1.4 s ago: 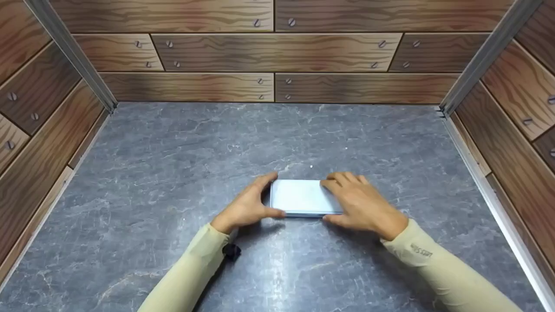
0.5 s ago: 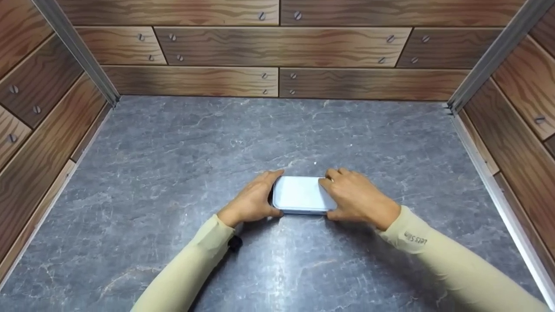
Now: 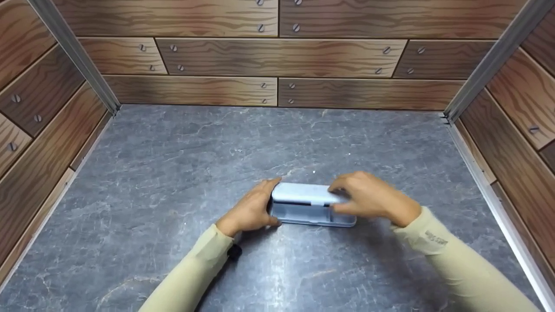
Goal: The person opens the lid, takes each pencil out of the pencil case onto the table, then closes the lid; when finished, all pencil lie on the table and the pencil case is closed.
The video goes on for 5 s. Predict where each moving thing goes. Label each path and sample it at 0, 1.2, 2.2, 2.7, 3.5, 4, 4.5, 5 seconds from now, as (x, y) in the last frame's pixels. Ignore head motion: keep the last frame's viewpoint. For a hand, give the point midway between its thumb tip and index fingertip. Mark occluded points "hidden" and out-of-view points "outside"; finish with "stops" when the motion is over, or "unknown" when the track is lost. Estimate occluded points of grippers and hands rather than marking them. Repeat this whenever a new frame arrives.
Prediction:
light blue pencil case lid: (312, 193) (314, 171) stops
red striped pencil: hidden hidden hidden hidden (315, 196) (373, 183) (372, 204) (369, 207)
right hand: (338, 203) (351, 165) (337, 203) (341, 202) (345, 204) (386, 205) (383, 225) (378, 225)

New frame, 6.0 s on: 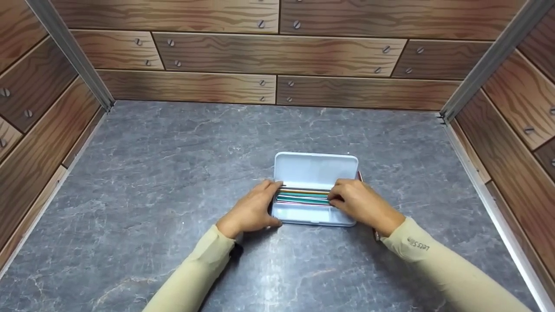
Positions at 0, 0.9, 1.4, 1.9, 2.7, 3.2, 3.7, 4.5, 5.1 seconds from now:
green striped pencil: hidden (315, 195) (324, 188) (376, 189) (378, 206) stops
right hand: (336, 203) (338, 203) (352, 201) (389, 205) (389, 220) (383, 217) (380, 211) (337, 202) (335, 200)

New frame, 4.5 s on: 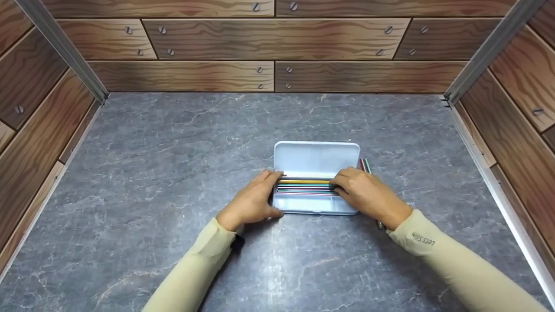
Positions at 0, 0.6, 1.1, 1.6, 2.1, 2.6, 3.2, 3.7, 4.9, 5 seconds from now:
green striped pencil: hidden hidden hidden (316, 180) (355, 164) (383, 170) (385, 190) stops
right hand: (339, 190) (337, 188) (337, 191) (344, 189) (373, 180) (395, 189) (393, 206) (390, 207) (340, 197) (341, 197)

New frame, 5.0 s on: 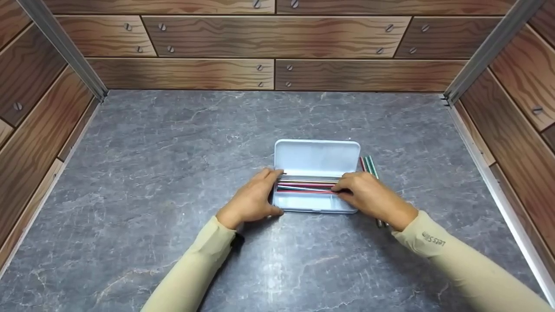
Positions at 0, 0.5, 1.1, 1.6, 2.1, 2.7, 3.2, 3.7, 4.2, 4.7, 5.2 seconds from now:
red striped pencil: (312, 190) (315, 191) (318, 186) (352, 170) (397, 171) (397, 186) (394, 189) (390, 169) stops
right hand: (341, 196) (342, 197) (347, 196) (373, 185) (406, 195) (401, 209) (396, 210) (388, 191) (337, 193) stops

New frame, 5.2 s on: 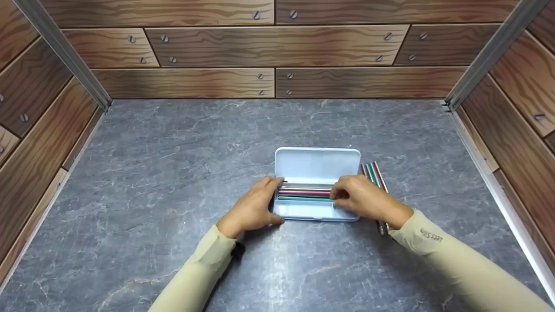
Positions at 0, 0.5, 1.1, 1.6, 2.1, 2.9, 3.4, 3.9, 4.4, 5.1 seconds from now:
green striped pencil: (313, 199) (314, 200) (314, 199) (316, 182) (346, 169) (397, 190) (398, 195) (397, 196) (386, 183) (386, 183)
right hand: (339, 205) (338, 205) (340, 205) (342, 195) (365, 186) (403, 206) (402, 210) (402, 210) (393, 193) (339, 198)

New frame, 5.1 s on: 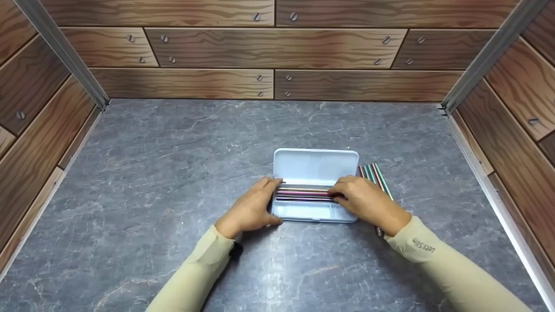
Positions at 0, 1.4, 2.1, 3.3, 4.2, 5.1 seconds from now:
black striped pencil: hidden hidden hidden (310, 198) (319, 188) (397, 178)
right hand: (337, 199) (338, 200) (340, 199) (346, 198) (350, 199) (409, 203)

